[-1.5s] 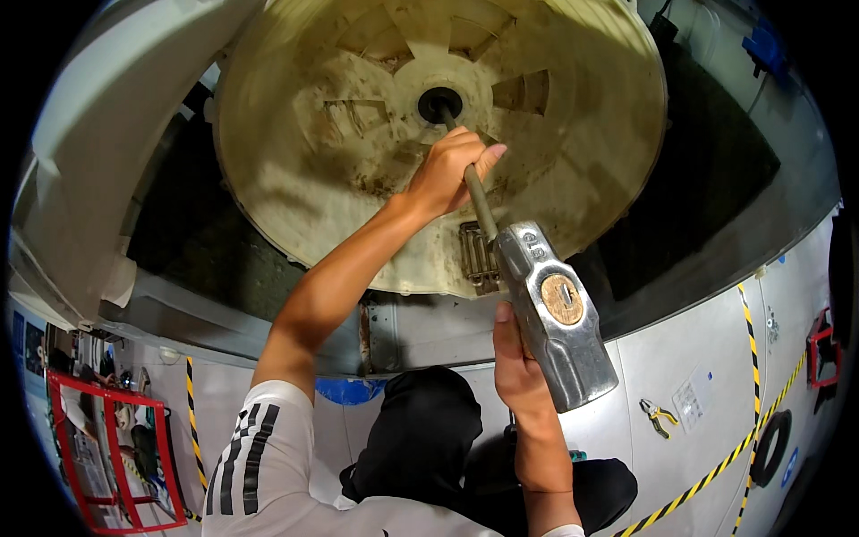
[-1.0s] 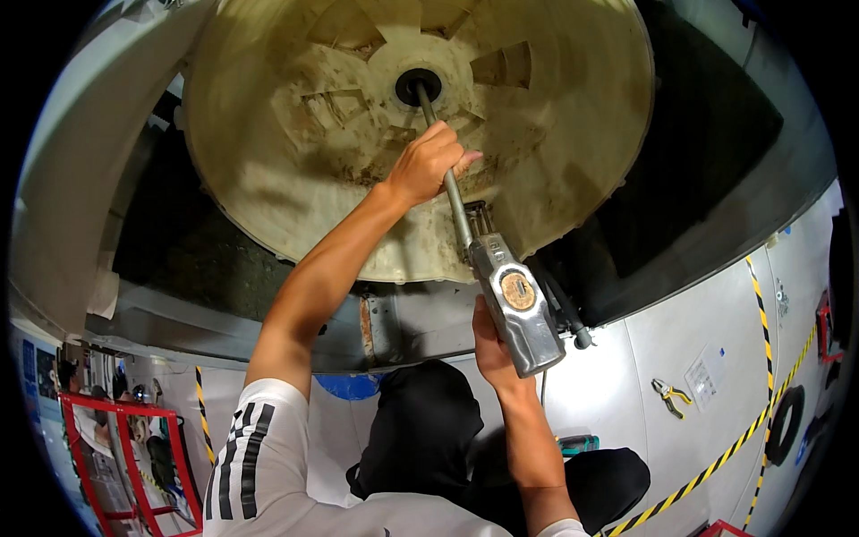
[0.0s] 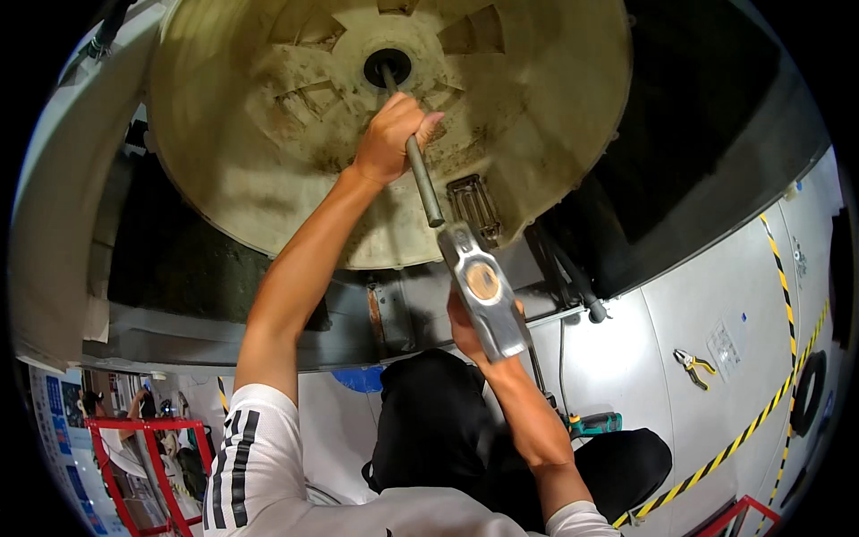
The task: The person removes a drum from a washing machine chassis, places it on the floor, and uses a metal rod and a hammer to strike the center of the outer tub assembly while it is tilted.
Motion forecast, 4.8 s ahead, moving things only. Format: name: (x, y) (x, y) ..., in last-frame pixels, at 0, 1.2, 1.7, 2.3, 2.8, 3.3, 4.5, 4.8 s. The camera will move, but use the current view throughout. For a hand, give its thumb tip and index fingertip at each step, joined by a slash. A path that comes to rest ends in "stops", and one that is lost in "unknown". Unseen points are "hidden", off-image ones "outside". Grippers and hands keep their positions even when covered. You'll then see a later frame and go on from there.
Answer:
steel sledgehammer with wooden handle: (482, 293) (520, 289) (513, 207) (511, 256) (535, 340) (486, 278) (500, 281) (500, 269)
long metal rod: (412, 148) (421, 103) (408, 100) (428, 127) (429, 143) (423, 137) (409, 107) (422, 123)
left hand: (443, 118)/(417, 128) (441, 60)/(422, 91) (418, 61)/(407, 88) (457, 110)/(432, 122) (456, 122)/(429, 128) (448, 111)/(426, 120) (432, 74)/(414, 100) (450, 90)/(424, 113)
right hand: (451, 292)/(457, 284) (463, 300)/(480, 275) (458, 249)/(458, 232) (465, 264)/(468, 259) (475, 296)/(482, 289) (452, 285)/(458, 272) (439, 293)/(459, 261) (452, 282)/(464, 254)

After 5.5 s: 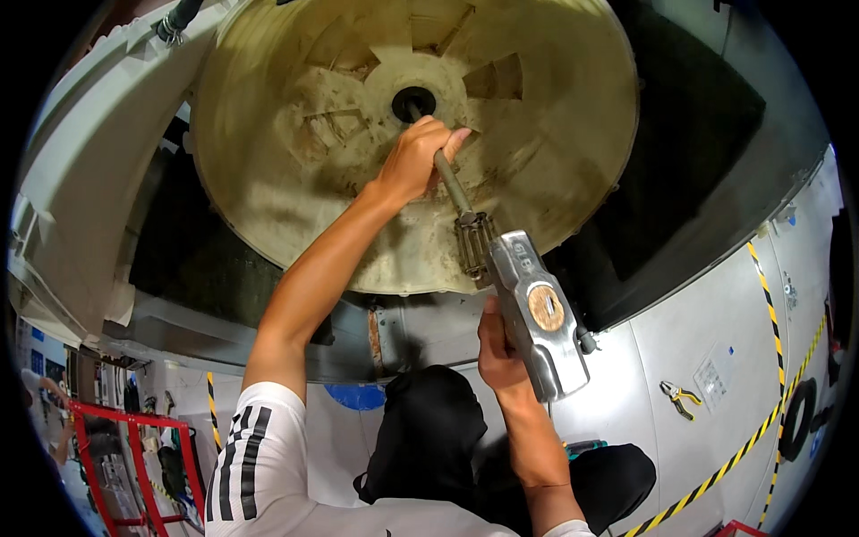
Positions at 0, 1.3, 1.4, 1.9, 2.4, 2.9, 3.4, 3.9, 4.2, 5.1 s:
steel sledgehammer with wooden handle: (537, 315) (434, 333) (427, 342) (423, 324) (460, 342) (556, 340) outside hidden hidden hidden
long metal rod: (440, 160) (408, 166) (406, 166) (412, 163) (400, 195) (423, 281) outside hidden hidden (50, 417)
left hand: (461, 135)/(442, 151) (426, 123)/(424, 144) (424, 124)/(422, 144) (431, 127)/(424, 148) (421, 154)/(423, 173) (458, 250)/(451, 275) outside unknown
right hand: (475, 308)/(482, 292) (424, 337)/(439, 325) (417, 342)/(431, 329) (414, 329)/(432, 317) (443, 348)/(451, 334) (498, 347)/(506, 342) outside unknown

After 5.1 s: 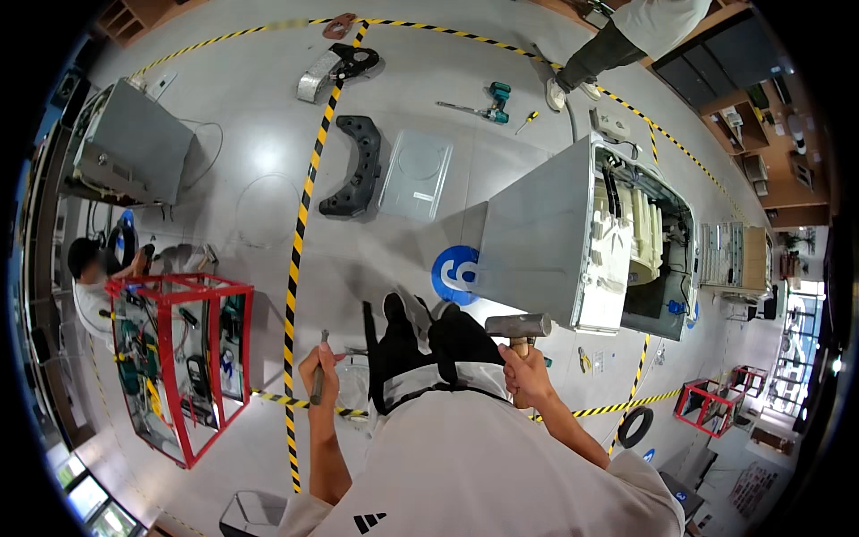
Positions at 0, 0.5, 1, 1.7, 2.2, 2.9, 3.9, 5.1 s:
steel sledgehammer with wooden handle: (519, 333) (535, 240) (572, 172) (602, 107) (615, 120) (642, 121) (635, 84) (611, 48)
long metal rod: (319, 369) (327, 238) (438, 72) (553, 15) (612, 40) (665, 92) (675, 118) (662, 123)
left hand: (324, 345)/(333, 363) (333, 214)/(338, 243) (451, 64)/(440, 84) (564, 21)/(550, 24) (621, 49)/(606, 44) (669, 102)/(659, 94) (676, 127)/(669, 118) (660, 118)/(663, 120)
right hand: (502, 346)/(511, 359) (519, 247)/(525, 262) (564, 167)/(560, 185) (597, 92)/(592, 103) (613, 107)/(604, 109) (642, 111)/(635, 105) (639, 82)/(634, 74) (617, 54)/(618, 50)

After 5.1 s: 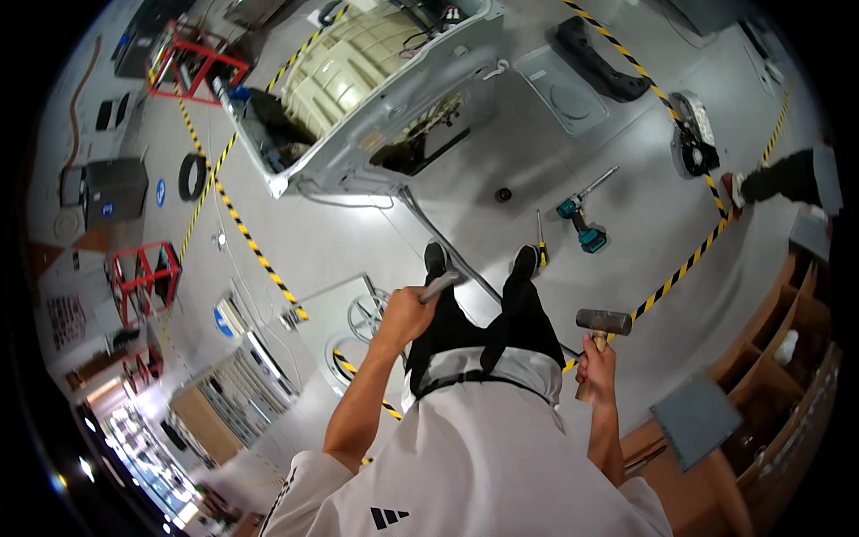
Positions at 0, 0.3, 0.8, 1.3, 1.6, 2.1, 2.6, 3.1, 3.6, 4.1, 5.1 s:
steel sledgehammer with wooden handle: (601, 330) (558, 350) (570, 335) (549, 341) (517, 334) (511, 312) (512, 276) (496, 251) (481, 204) (482, 188) (462, 187)
long metal rod: (427, 291) (440, 277) (458, 295) (418, 293) (399, 297) (393, 291) (442, 274) (441, 250) (452, 239) (459, 231) (459, 241)
left hand: (438, 291)/(428, 306) (465, 279)/(446, 285) (489, 296)/(462, 305) (442, 310)/(426, 298) (408, 300)/(401, 301) (411, 293)/(400, 297) (454, 275)/(443, 280) (460, 259)/(448, 258) (475, 258)/(458, 254) (480, 254)/(463, 249) (471, 252)/(462, 246)
right hand: (586, 335)/(589, 349) (544, 353)/(544, 369) (556, 336)/(555, 350) (537, 340)/(534, 354) (504, 333)/(503, 349) (499, 313)/(500, 328) (500, 275)/(498, 287) (498, 260)/(504, 260) (491, 208)/(494, 205) (494, 195)/(494, 191) (476, 189)/(475, 186)

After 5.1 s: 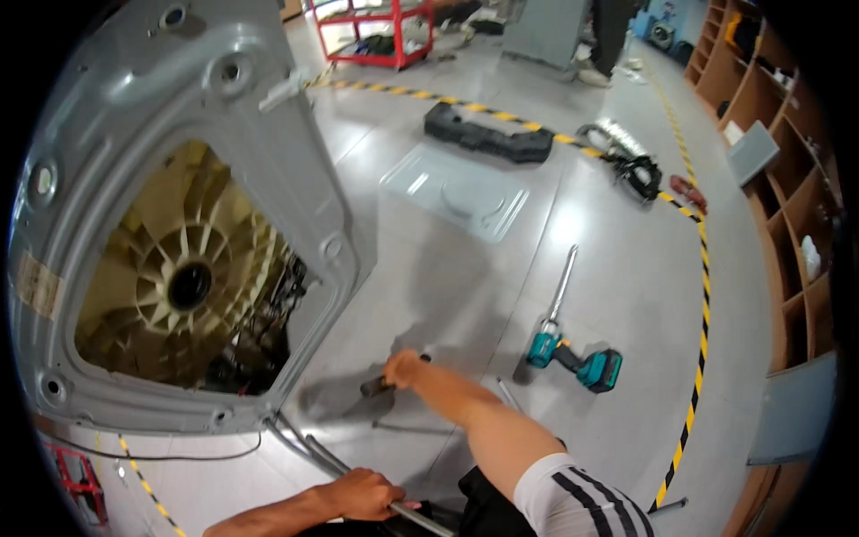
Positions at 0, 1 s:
steel sledgehammer with wooden handle: (380, 384) (397, 389)

